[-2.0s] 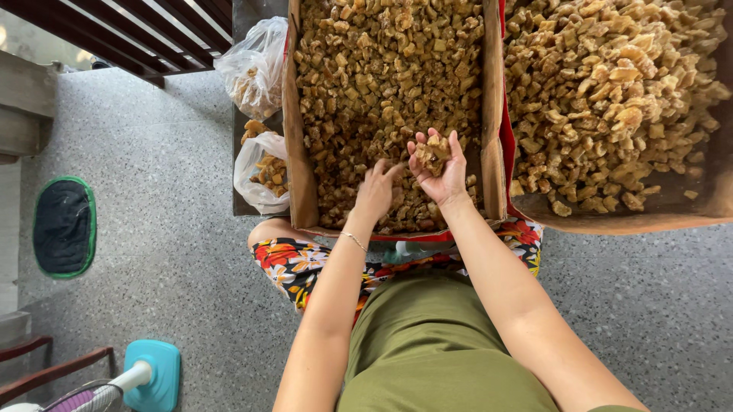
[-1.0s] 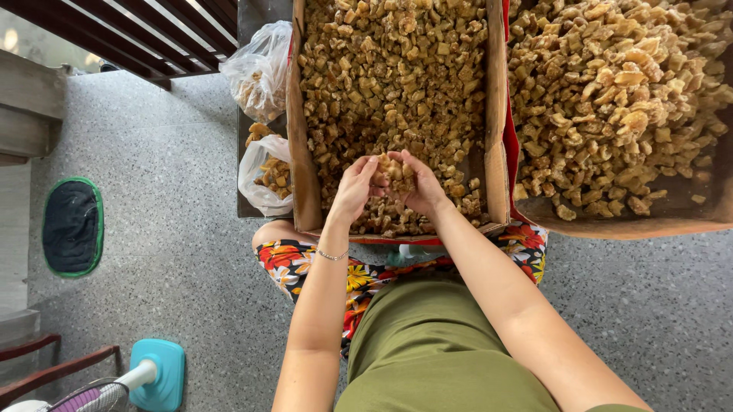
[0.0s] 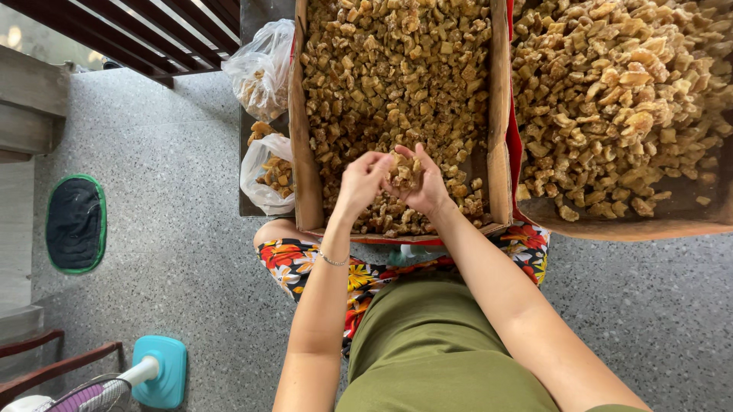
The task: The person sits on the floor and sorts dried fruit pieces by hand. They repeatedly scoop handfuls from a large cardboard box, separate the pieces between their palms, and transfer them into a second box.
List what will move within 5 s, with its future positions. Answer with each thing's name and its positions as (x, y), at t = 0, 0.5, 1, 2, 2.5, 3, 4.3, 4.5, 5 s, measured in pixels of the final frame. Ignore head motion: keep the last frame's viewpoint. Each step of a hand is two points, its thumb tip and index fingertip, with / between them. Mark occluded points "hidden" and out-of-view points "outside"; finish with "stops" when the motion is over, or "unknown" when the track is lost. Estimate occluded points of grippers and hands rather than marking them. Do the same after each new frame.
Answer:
handful of dried fruit pieces: (404, 173) (421, 163) (418, 164) (413, 168) (600, 46) hidden hidden hidden hidden
handful of dried fruit pieces: hidden hidden hidden hidden hidden hidden (399, 168) (427, 162) (437, 158)
left hand: (388, 158)/(391, 160) (379, 179)/(375, 167) (378, 222)/(376, 211) (373, 195)/(376, 177) (375, 198)/(376, 184) (403, 194)/(394, 188) (389, 172)/(391, 163) (399, 148)/(397, 130) (401, 159)/(394, 141)
right hand: (418, 147)/(395, 149) (443, 143)/(417, 137) (443, 144)/(417, 136) (432, 140)/(409, 139) (661, 28)/(617, 23) (546, 57)/(537, 63) (407, 156)/(398, 159) (439, 140)/(425, 147) (448, 142)/(434, 146)

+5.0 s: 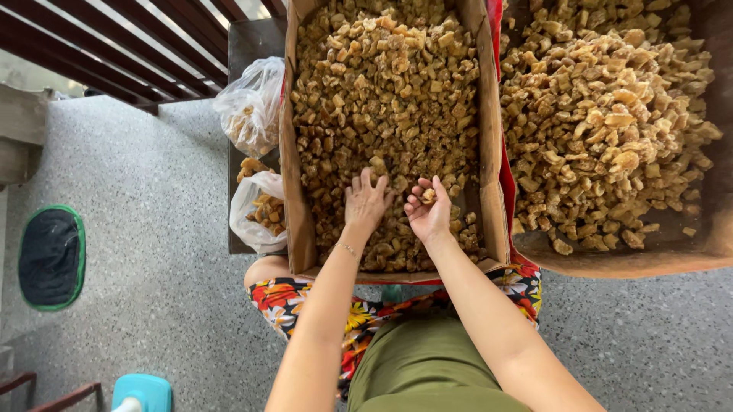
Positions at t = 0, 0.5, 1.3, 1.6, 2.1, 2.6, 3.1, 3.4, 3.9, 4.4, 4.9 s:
handful of dried fruit pieces: (427, 196) (403, 208) (399, 216) (398, 215) (410, 203) (405, 206) (402, 207) (418, 199) (415, 201) (411, 204) (406, 207)
left hand: (391, 195)/(384, 177) (364, 221)/(361, 194) (395, 198)/(392, 179) (380, 193)/(384, 177) (384, 231)/(372, 209) (357, 219)/(360, 213) (367, 199)/(375, 185) (370, 219)/(358, 198) (368, 252)/(359, 236) (397, 194)/(403, 190) (387, 200)/(401, 183)
right hand: (437, 179)/(423, 184) (421, 182)/(402, 184) (419, 181)/(386, 189) (415, 181)/(383, 187) (411, 191)/(407, 176) (420, 185)/(391, 180) (418, 185)/(391, 183) (432, 179)/(411, 178) (433, 180)/(410, 175) (428, 181)/(399, 176) (419, 184)/(398, 180)

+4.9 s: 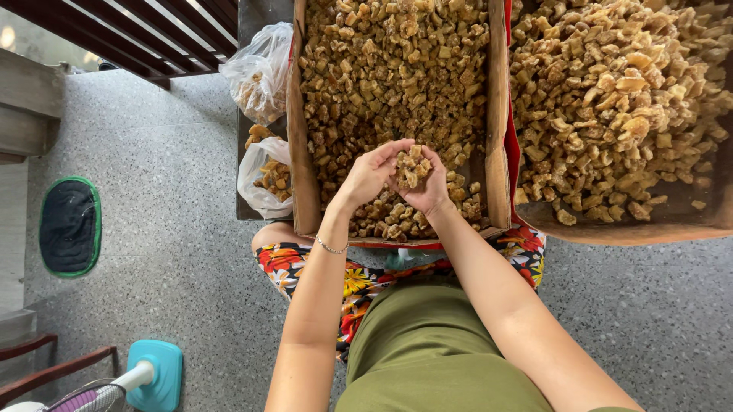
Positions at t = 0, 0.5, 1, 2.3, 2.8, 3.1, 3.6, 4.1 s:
handful of dried fruit pieces: (411, 168) (426, 166) (688, 96) hidden hidden hidden hidden hidden
handful of dried fruit pieces: hidden hidden hidden hidden hidden (389, 173) (407, 169) (407, 176)
left hand: (393, 159)/(407, 142) (375, 202)/(376, 186) (376, 203)/(376, 187) (403, 187)/(382, 178) (399, 229)/(379, 178) (398, 207)/(377, 168) (374, 174)/(375, 164) (388, 160)/(393, 146)
right hand: (425, 147)/(404, 144) (434, 143)/(424, 145) outside/(713, 67) (427, 208)/(420, 167) (445, 230)/(436, 180) (405, 195)/(396, 160) (427, 150)/(406, 141) (432, 146)/(394, 152)

